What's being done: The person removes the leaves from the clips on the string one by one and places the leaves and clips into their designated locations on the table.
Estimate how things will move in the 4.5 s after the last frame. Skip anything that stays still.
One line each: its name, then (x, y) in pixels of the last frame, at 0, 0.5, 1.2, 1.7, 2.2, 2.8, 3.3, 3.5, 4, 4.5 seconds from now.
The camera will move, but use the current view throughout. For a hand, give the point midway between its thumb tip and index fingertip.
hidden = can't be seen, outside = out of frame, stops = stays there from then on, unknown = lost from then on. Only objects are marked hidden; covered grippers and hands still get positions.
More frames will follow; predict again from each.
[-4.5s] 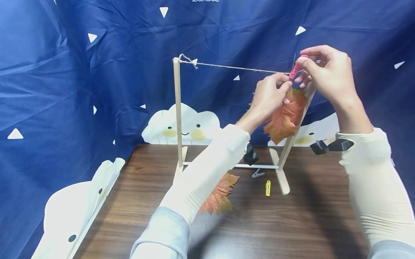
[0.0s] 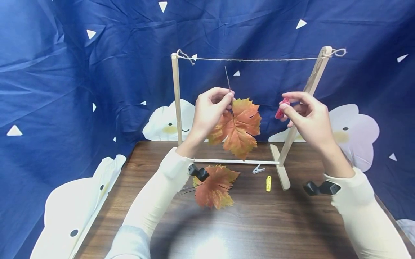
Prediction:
orange maple leaf: (237, 127) (225, 131) (212, 138) (206, 147) (207, 153) (210, 161) (213, 169) (214, 172) (214, 177) (213, 180)
red clothespin: (283, 109) (280, 119) (278, 129) (279, 138) (278, 146) (279, 156) (280, 165) (280, 168) (277, 177) (274, 180)
left hand: (237, 95) (222, 101) (205, 112) (194, 125) (191, 135) (192, 147) (196, 158) (197, 162) (197, 168) (196, 176)
right hand: (285, 102) (281, 113) (280, 123) (280, 133) (278, 143) (280, 156) (280, 163) (280, 167) (278, 177) (276, 180)

